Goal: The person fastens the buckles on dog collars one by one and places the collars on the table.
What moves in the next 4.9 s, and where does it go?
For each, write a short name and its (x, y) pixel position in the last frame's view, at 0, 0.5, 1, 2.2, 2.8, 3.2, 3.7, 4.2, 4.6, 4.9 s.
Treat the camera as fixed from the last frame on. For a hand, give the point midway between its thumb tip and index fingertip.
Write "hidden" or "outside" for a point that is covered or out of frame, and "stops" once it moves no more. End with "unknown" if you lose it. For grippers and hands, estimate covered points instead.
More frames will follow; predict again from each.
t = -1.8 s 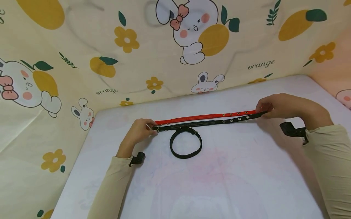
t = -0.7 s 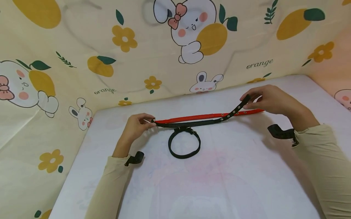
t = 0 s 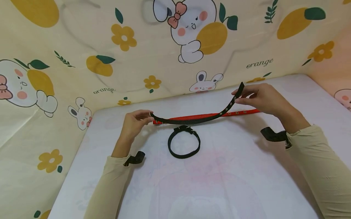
black dog collar with metal buckle: (201, 120) (199, 118) (199, 125) (202, 131) (200, 137) (199, 139) (199, 139) (198, 140) (194, 137) (193, 135)
left hand: (156, 115) (156, 109) (160, 107) (169, 109) (177, 113) (179, 115) (183, 118) (186, 121) (181, 118) (181, 118)
right hand: (236, 99) (233, 90) (227, 87) (209, 99) (201, 111) (197, 116) (196, 120) stops

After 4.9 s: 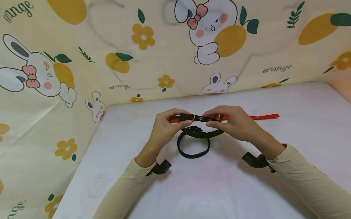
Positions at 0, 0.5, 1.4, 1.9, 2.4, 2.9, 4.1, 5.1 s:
black dog collar with metal buckle: (205, 136) (205, 138) (208, 140) stops

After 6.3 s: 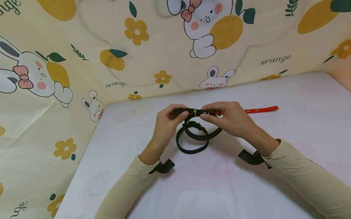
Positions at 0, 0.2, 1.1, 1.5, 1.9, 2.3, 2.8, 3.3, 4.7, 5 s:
right hand: (204, 114) (204, 113) (203, 116) (204, 115) (205, 115) (209, 109) (209, 108) stops

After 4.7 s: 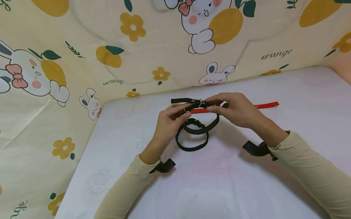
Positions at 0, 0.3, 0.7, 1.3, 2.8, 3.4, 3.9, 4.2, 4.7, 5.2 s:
black dog collar with metal buckle: (200, 131) (199, 130) (198, 129) (195, 125) (198, 136) (198, 131) (197, 131) (197, 134) (198, 133) (202, 132)
left hand: (194, 109) (192, 107) (190, 107) (187, 106) (199, 114) (200, 115) (201, 116) (200, 115) (195, 112) (193, 112)
right hand: (209, 106) (211, 105) (212, 105) (209, 108) (206, 104) (205, 110) (205, 117) (202, 117) (206, 115) (208, 112)

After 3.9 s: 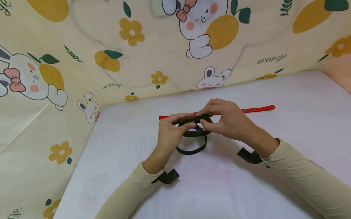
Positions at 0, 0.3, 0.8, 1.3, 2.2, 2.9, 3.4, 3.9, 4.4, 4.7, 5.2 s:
black dog collar with metal buckle: (195, 134) (195, 137) (196, 135) (200, 135) (195, 134) (196, 138) (206, 137) (219, 141) (224, 146) stops
left hand: (199, 119) (198, 118) (193, 115) (191, 115) (180, 107) (182, 109) (195, 118) (209, 123) (214, 129) (215, 129) (199, 113)
right hand: (203, 120) (200, 120) (203, 118) (206, 115) (214, 112) (212, 114) (222, 115) (234, 124) (238, 130) (239, 130) (237, 113)

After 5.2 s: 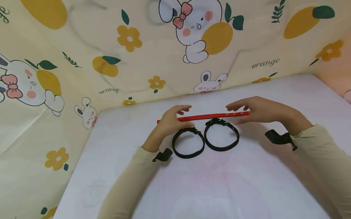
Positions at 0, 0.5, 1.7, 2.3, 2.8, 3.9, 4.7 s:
red dog collar with metal buckle: (213, 116) (213, 116) (212, 116) (212, 116) (211, 115) (206, 116) (206, 128)
left hand: (196, 116) (164, 112) (163, 123) (162, 121) (162, 120) (164, 98) (177, 100)
right hand: (233, 116) (235, 109) (266, 113) (259, 102) (250, 100) (241, 84) (217, 97)

